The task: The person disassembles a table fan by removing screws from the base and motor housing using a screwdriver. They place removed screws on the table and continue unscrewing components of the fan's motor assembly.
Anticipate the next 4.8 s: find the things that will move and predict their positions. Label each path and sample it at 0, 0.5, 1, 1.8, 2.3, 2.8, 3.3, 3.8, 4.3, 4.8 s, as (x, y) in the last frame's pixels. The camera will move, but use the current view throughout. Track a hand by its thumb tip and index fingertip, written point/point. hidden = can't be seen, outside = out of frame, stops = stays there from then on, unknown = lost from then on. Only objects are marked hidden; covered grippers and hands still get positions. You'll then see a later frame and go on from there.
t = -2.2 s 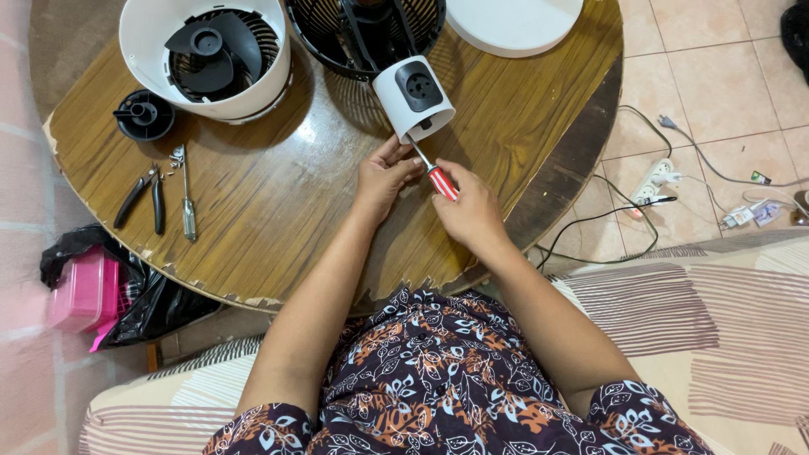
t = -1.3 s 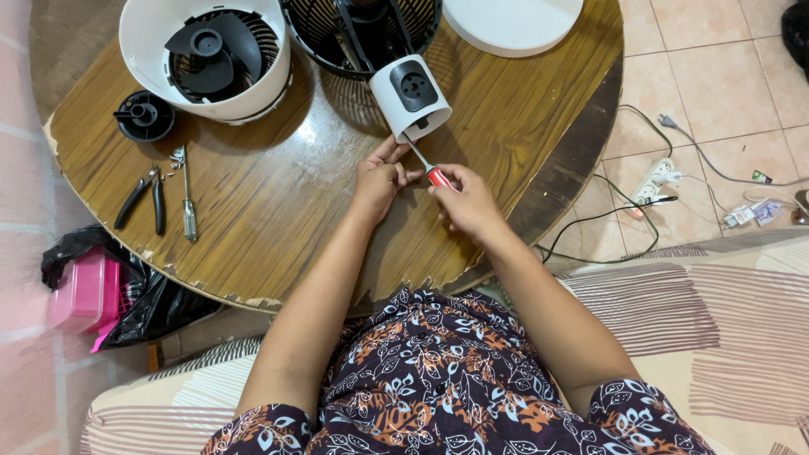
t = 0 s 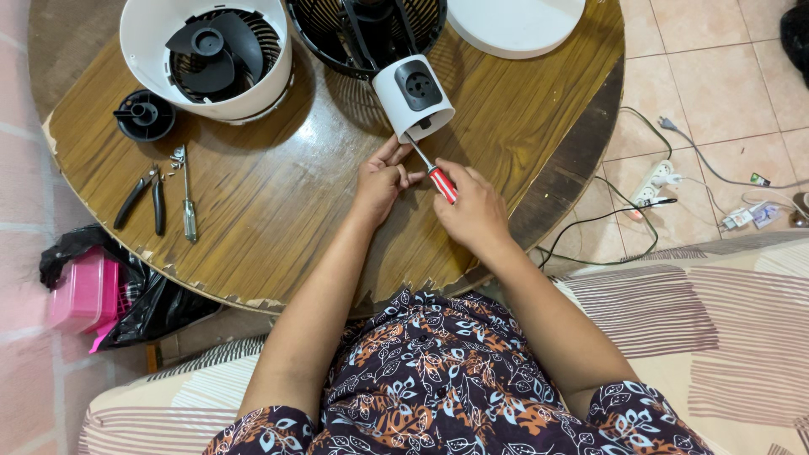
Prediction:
right hand: (442, 199)/(444, 162) (441, 185)/(434, 173) (452, 180)/(436, 176) (454, 182)/(439, 178) (447, 193)/(452, 165) (449, 190)/(451, 170) (454, 182)/(443, 178) (445, 194)/(457, 168) (450, 191)/(451, 171) (461, 175)/(446, 172)

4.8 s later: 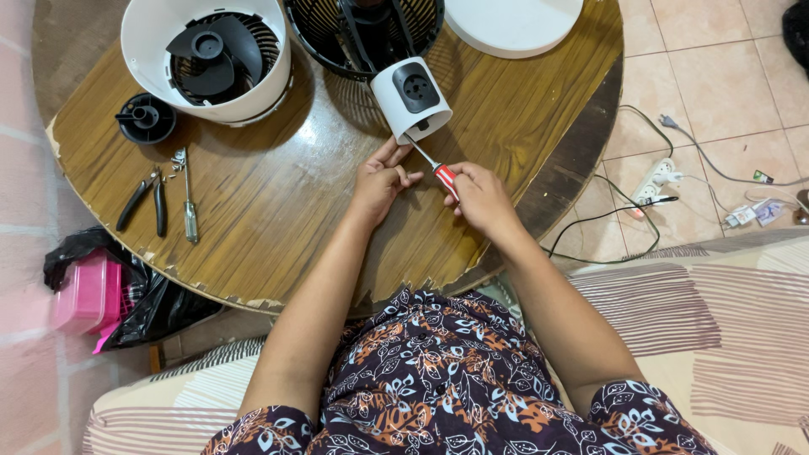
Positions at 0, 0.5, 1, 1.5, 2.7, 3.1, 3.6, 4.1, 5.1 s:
red and white flag-patterned screwdriver: (445, 176) (447, 176) (447, 175) (443, 176) (447, 174) (445, 177) (447, 175) (458, 183) (406, 188)
fan head with white housing and black grille: (411, 99) (410, 99) (409, 99) (410, 99) (410, 98) (409, 99) (410, 100) (403, 105) (392, 119)
left hand: (403, 175)/(403, 133) (403, 176)/(402, 134) (403, 176)/(401, 133) (402, 176)/(401, 133) (403, 176)/(402, 133) (402, 176)/(402, 133) (403, 177)/(402, 134) (395, 178)/(392, 137) (328, 175)/(347, 165)
right hand: (459, 175)/(444, 172) (446, 193)/(454, 170) (449, 187)/(450, 166) (451, 180)/(441, 175) (450, 192)/(454, 166) (448, 190)/(447, 172) (447, 185)/(451, 174) (462, 191)/(460, 183) (413, 196)/(407, 187)

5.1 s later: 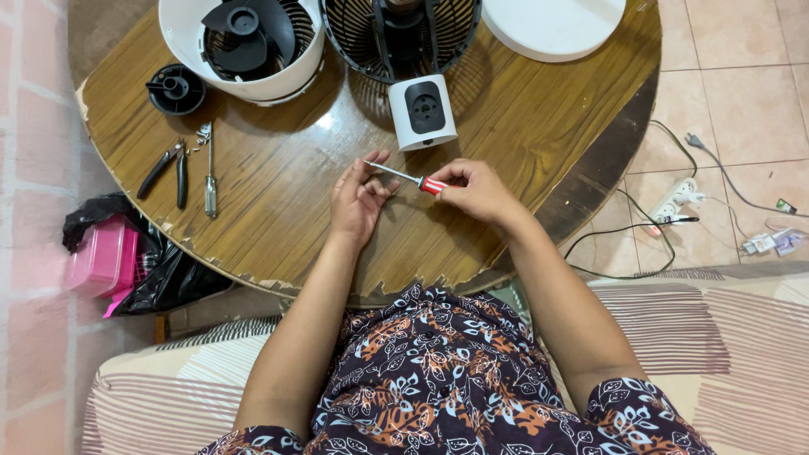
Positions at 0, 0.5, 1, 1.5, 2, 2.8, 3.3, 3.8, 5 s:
red and white flag-patterned screwdriver: (429, 185) (455, 176) (510, 142) (504, 141) stops
small metal screw: (365, 162) hidden hidden hidden (387, 188) (246, 197) (188, 135) hidden hidden
left hand: (356, 163)/(375, 155) (355, 162)/(370, 160) (377, 167)/(391, 164) (381, 170)/(394, 162) (382, 189)/(387, 174) (224, 209)/(224, 200) (224, 198)/(224, 195) (231, 197)/(231, 196) (373, 178)/(365, 168)
right hand: (439, 193)/(433, 183) (457, 190)/(454, 172) (507, 152)/(518, 139) (501, 152)/(522, 138) (396, 195)/(389, 180) (250, 196)/(252, 190) (189, 139)/(194, 132) (223, 141)/(223, 134) (461, 164)/(466, 165)

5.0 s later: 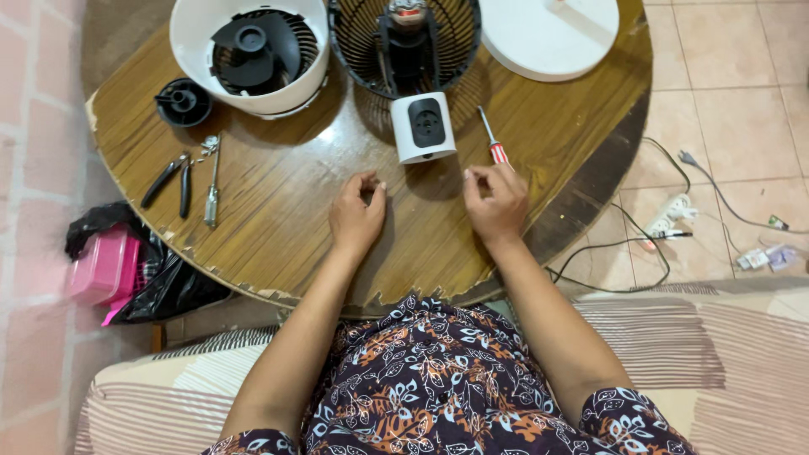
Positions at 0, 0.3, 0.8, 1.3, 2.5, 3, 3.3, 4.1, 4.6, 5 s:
red and white flag-patterned screwdriver: (498, 153) (496, 154) (497, 161) (490, 179) (474, 181) (474, 176) (475, 175) (480, 177) (473, 184) (475, 184)
fan head with white housing and black grille: (422, 126) (422, 126) (424, 125) (426, 122) (430, 95) (434, 96) (433, 96) (432, 103) (429, 109) (429, 110)
left hand: (381, 186)/(373, 176) (406, 169)/(385, 148) (414, 160)/(400, 164) (411, 153)/(407, 159) (427, 136)/(409, 106) (430, 137)/(409, 100) (431, 138)/(408, 100) (428, 141)/(408, 104) (426, 144)/(412, 111) (428, 145)/(429, 141)
right hand: (468, 172)/(474, 173) (484, 173)/(510, 151) (495, 175)/(506, 166) (492, 193)/(492, 186) (482, 192)/(472, 189) (484, 187)/(472, 181) (484, 187)/(473, 181) (496, 184)/(462, 173) (477, 187)/(462, 177) (494, 182)/(470, 179)

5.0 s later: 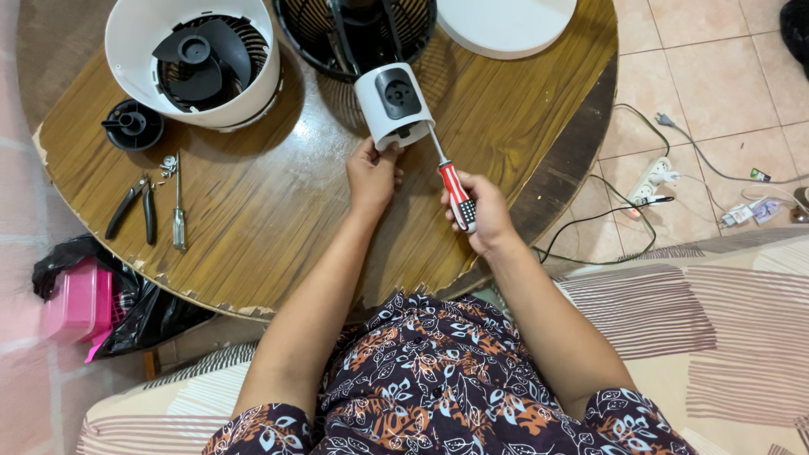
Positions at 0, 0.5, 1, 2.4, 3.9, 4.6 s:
right hand: (465, 173)/(442, 172) (465, 181)/(449, 163) (458, 176)/(449, 162) (453, 189)/(461, 154) (458, 176)/(443, 171) (462, 176)/(441, 167)

